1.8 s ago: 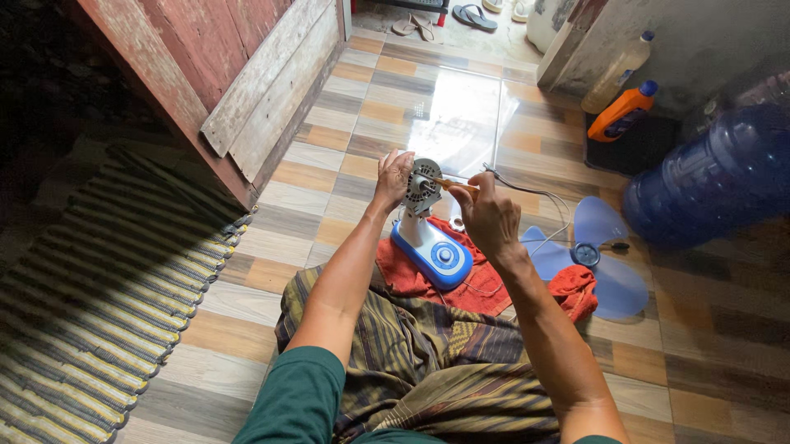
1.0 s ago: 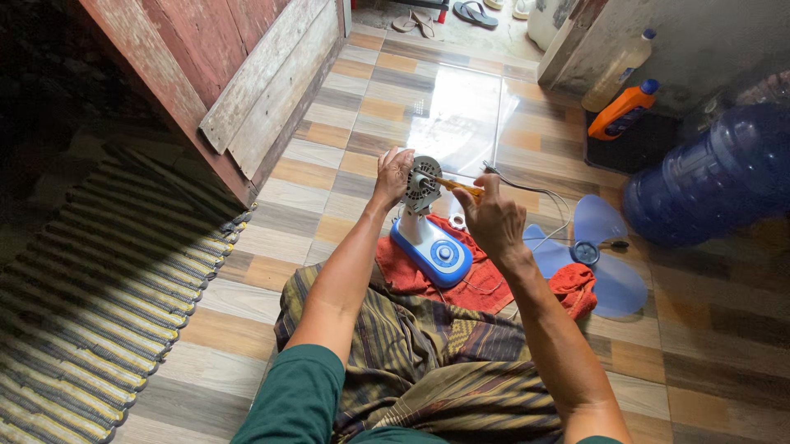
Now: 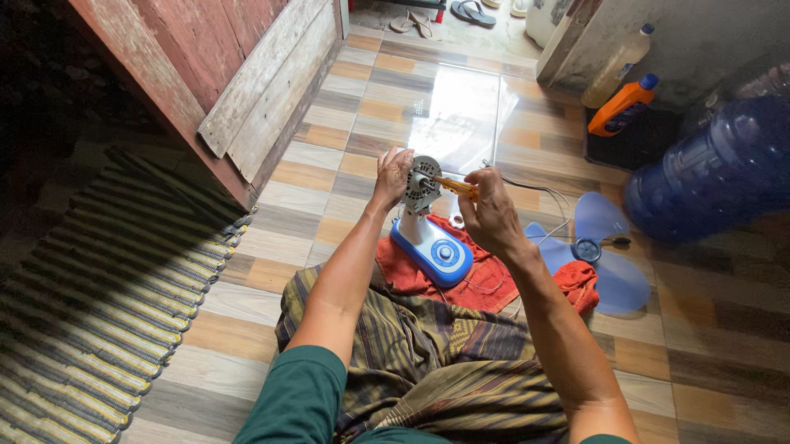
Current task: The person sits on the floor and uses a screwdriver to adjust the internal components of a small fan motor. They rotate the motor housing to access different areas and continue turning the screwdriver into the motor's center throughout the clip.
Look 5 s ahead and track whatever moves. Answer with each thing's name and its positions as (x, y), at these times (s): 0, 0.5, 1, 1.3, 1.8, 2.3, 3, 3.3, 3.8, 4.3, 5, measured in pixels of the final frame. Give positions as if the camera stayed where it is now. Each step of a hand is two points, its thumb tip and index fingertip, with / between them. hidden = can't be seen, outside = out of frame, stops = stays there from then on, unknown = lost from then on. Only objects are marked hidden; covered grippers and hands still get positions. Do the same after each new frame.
long screwdriver with amber handle: (458, 186) (459, 185) (454, 187) (453, 188) (456, 188) (452, 191) (453, 189) (454, 188) (460, 193) (472, 201) (462, 205)
right hand: (462, 192)/(470, 182) (462, 189)/(481, 180) (455, 196)/(467, 188) (453, 197)/(471, 182) (458, 197)/(472, 196) (452, 201)/(466, 191) (456, 201)/(467, 191) (456, 195)/(471, 189) (469, 195)/(479, 193) (485, 205)/(495, 202) (475, 211)/(484, 206)

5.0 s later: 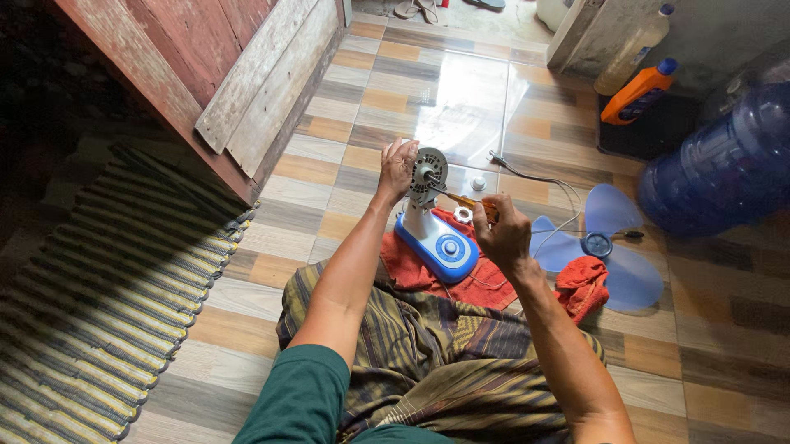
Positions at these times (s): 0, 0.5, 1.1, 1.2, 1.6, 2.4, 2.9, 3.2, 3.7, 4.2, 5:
right hand: (477, 205)/(486, 201) (476, 205)/(487, 199) (474, 207)/(483, 200) (470, 213)/(480, 202) (472, 208)/(481, 198) (470, 219)/(483, 205) (466, 217)/(475, 202) (465, 209)/(480, 205) (465, 217)/(472, 203) (470, 208)/(486, 204) (465, 207)/(480, 201)

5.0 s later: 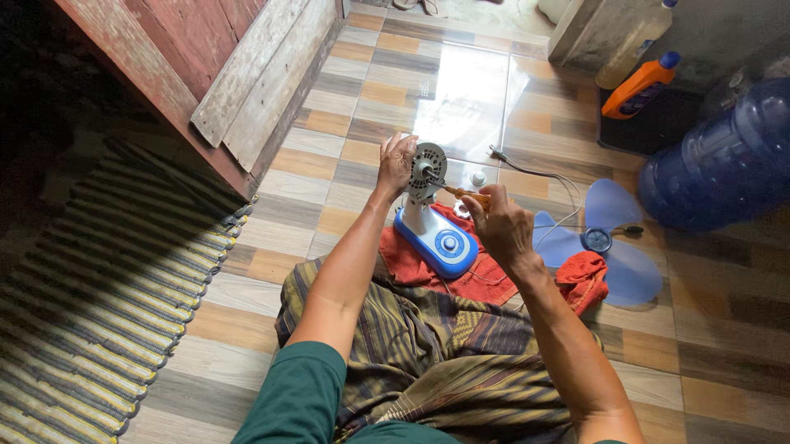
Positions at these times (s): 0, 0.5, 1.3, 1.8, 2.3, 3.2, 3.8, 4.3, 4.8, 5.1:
right hand: (467, 200)/(482, 193) (456, 204)/(472, 197) (461, 204)/(478, 197) (460, 207)/(473, 194) (464, 198)/(483, 197) (457, 203)/(477, 202) (458, 202)/(472, 200) (463, 206)/(469, 193) (461, 204)/(477, 194) (460, 215)/(473, 205)

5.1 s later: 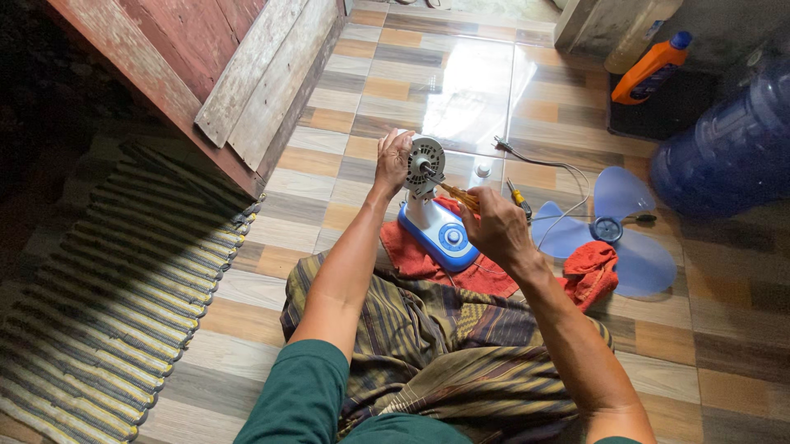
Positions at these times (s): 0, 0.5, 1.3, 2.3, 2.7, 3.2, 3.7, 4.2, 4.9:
blue and white table fan body with motor: (426, 208) (426, 208) (427, 201) (423, 203) (422, 204) (420, 213) (416, 221) (407, 219) (374, 218)
long screwdriver with amber handle: (459, 194) (467, 194) (473, 190) (446, 151) (437, 148) (430, 156) (428, 151) (420, 164) (371, 172)
left hand: (408, 138)/(414, 133) (411, 141)/(414, 131) (420, 143)/(393, 129) (402, 156)/(378, 145) (404, 178)/(405, 172) (413, 194)/(401, 186) (423, 190)/(403, 173) (409, 189)/(384, 172) (373, 182)/(358, 171)
right hand: (460, 207)/(473, 196) (476, 204)/(486, 194) (499, 198)/(496, 193) (443, 170)/(434, 170) (437, 165)/(430, 167) (431, 175)/(423, 177) (428, 181)/(420, 179) (419, 191)/(409, 187) (371, 202)/(370, 186)

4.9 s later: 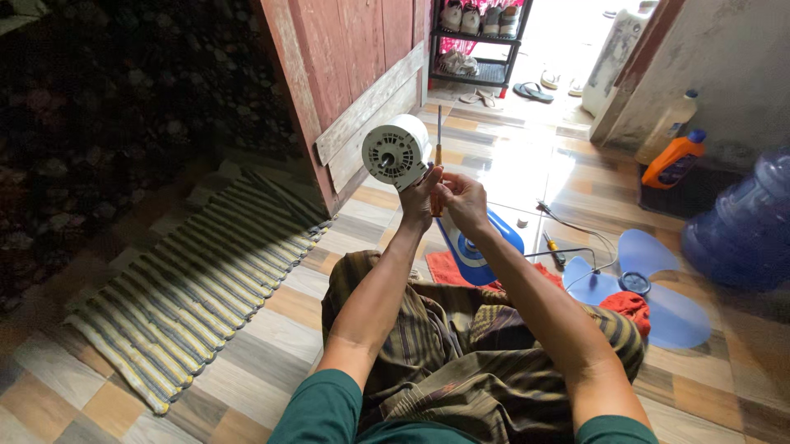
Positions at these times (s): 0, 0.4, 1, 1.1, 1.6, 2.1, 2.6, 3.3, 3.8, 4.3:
blue and white table fan body with motor: (434, 201) (433, 192) (429, 178) (426, 177) (409, 181) (403, 199) (390, 207) (362, 221) (336, 235) (333, 235)
long screwdriver with amber handle: (438, 164) (432, 156) (430, 151) (425, 150) (406, 151) (400, 164) (392, 173) (359, 186) (327, 198) (329, 199)
left hand: (438, 170)/(428, 165) (436, 166)/(425, 161) (433, 153)/(423, 149) (430, 152)/(420, 148) (411, 155)/(404, 154) (405, 168)/(398, 162) (393, 176)/(381, 169) (360, 188)/(345, 182) (329, 203)/(317, 201) (327, 202)/(302, 200)
right hand: (435, 183)/(435, 175) (433, 183)/(434, 170) (439, 161)/(437, 162) (436, 156)/(434, 156) (417, 154)/(409, 156) (411, 158)/(399, 163) (393, 171)/(382, 175) (358, 189)/(346, 193) (328, 203)/(318, 204) (326, 203)/(316, 204)

